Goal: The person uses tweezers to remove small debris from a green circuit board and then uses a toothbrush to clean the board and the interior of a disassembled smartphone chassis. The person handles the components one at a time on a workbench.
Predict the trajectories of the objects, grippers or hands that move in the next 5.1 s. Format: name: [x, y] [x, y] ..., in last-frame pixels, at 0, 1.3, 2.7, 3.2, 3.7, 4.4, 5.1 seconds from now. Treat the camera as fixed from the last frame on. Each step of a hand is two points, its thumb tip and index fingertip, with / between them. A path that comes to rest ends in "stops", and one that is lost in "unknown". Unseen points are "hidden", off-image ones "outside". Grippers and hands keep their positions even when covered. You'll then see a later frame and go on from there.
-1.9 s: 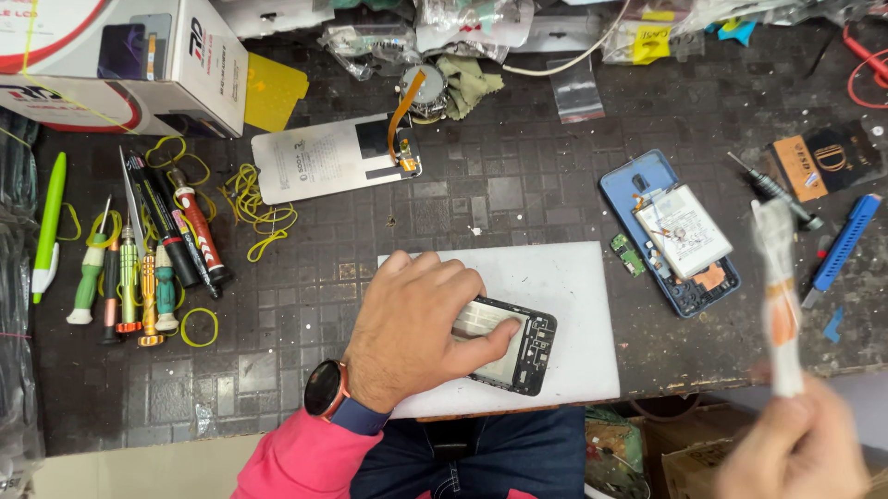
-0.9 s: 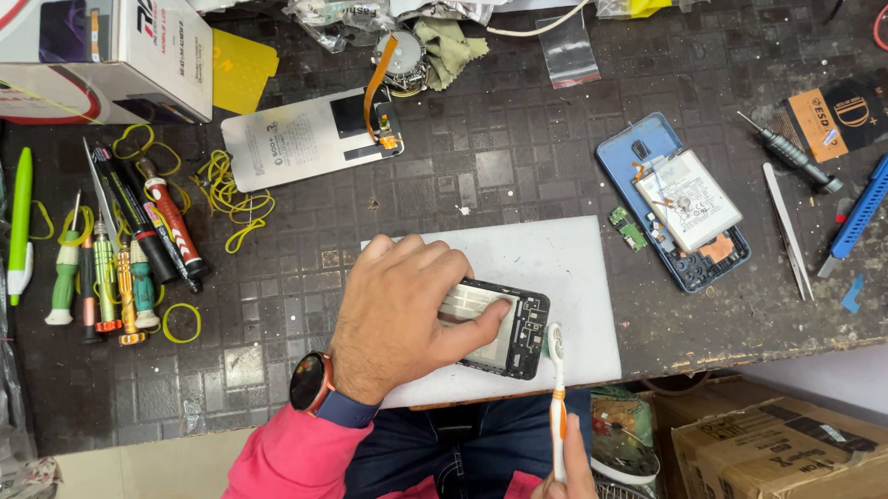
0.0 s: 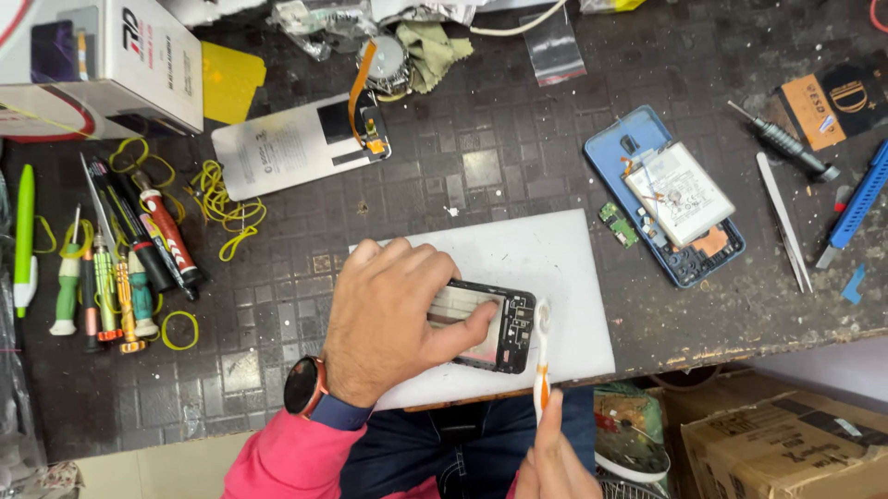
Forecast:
black smartphone chassis: [458, 320] [457, 329] [460, 324] [461, 324] [459, 329] [462, 326] [467, 360]
white and orange toothbrush: [541, 381] [535, 398] [543, 382] [543, 373] [543, 378] [627, 433] [590, 438]
left hand: [493, 307]/[444, 291] [492, 317]/[440, 296] [493, 313]/[443, 295] [494, 313]/[449, 294] [493, 317]/[445, 299] [492, 314]/[444, 296] [500, 376]/[442, 340]
right hand: [539, 438]/[539, 403] [537, 449]/[555, 401] [555, 458]/[564, 403] [555, 450]/[565, 399] [557, 453]/[564, 400] [616, 494]/[615, 467] [607, 461]/[602, 416]

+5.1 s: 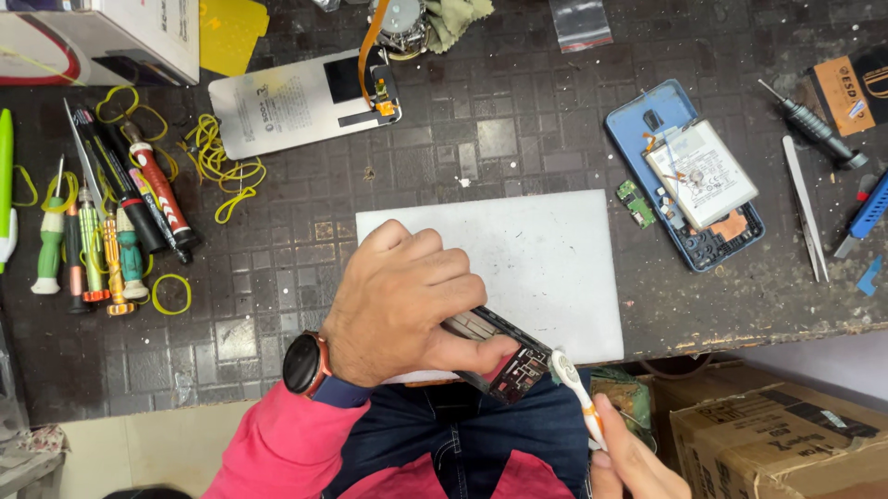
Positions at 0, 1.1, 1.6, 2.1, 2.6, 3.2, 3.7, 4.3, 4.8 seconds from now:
white and orange toothbrush: [592, 416] [601, 380] [603, 385] [607, 384] [616, 394] [583, 354] [595, 370] [599, 362] [598, 371]
left hand: [512, 354]/[452, 315] [515, 357]/[454, 319] [514, 359]/[455, 318] [514, 358]/[458, 316] [513, 359]/[452, 316] [515, 356]/[483, 254] [514, 360]/[473, 268] [519, 361]/[458, 270] [515, 364]/[458, 271]
right hand: [608, 439]/[607, 395] [668, 445]/[631, 377] [670, 452]/[627, 381] [673, 450]/[627, 375] [674, 454]/[636, 384] [644, 419]/[602, 346] [650, 427]/[609, 357] [654, 425]/[611, 355] [642, 421]/[603, 353]

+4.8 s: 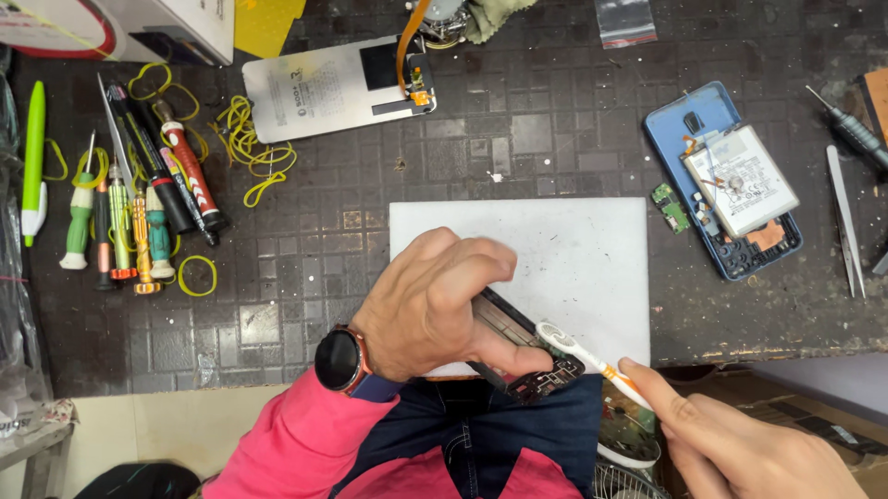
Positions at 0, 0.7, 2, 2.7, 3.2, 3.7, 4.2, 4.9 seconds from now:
black smartphone chassis: [502, 334] [505, 334] [504, 332] [500, 335] [506, 332] [505, 350] [579, 315] [574, 324]
white and orange toothbrush: [617, 377] [620, 369] [600, 354] [670, 423] [699, 428] [604, 370] [748, 297] [486, 460]
left hand: [543, 367]/[493, 270] [544, 360]/[494, 287] [543, 361]/[480, 296] [536, 368]/[467, 315] [536, 365]/[465, 298] [538, 367]/[482, 350] [520, 315]/[479, 291] [515, 341]/[475, 329]
right hand: [661, 430]/[625, 359] [672, 429]/[632, 359] [653, 422]/[610, 342] [716, 489]/[673, 420] [708, 440]/[705, 394] [563, 388]/[565, 371] [694, 338]/[700, 310] [702, 442]/[735, 388]

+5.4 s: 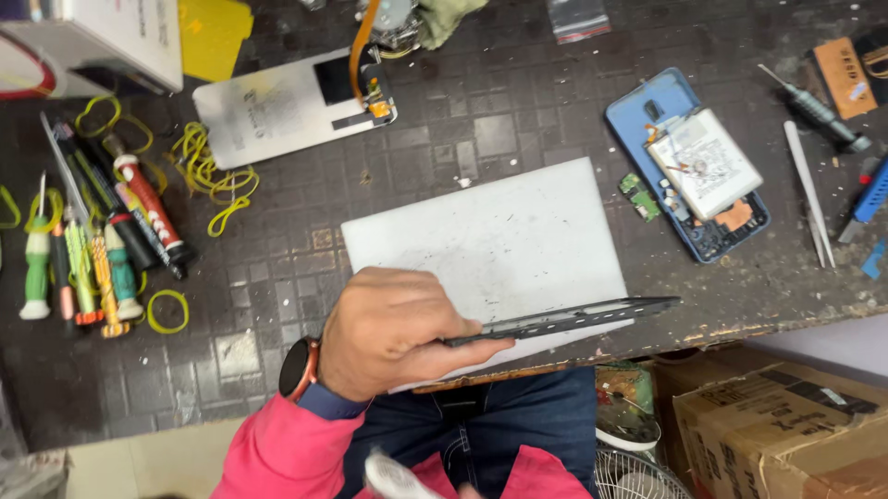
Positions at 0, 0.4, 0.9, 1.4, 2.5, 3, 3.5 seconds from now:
black smartphone chassis: [559, 320] [562, 324] [558, 325] [559, 319] [510, 352] [508, 336] [520, 328]
white and orange toothbrush: [416, 491] [740, 404] [777, 381] [739, 342] [655, 328] [619, 405] [587, 417]
left hand: [499, 347]/[457, 336] [501, 346]/[460, 336] [501, 348]/[458, 339] [500, 344]/[454, 336] [492, 371]/[502, 315] [468, 353]/[499, 320] [469, 341]/[495, 309]
right hand: [675, 389]/[699, 326] [697, 399]/[719, 334] [761, 440]/[797, 380] [729, 406]/[754, 344] [611, 342]/[617, 321] [625, 429]/[646, 383] [610, 423]/[632, 379]

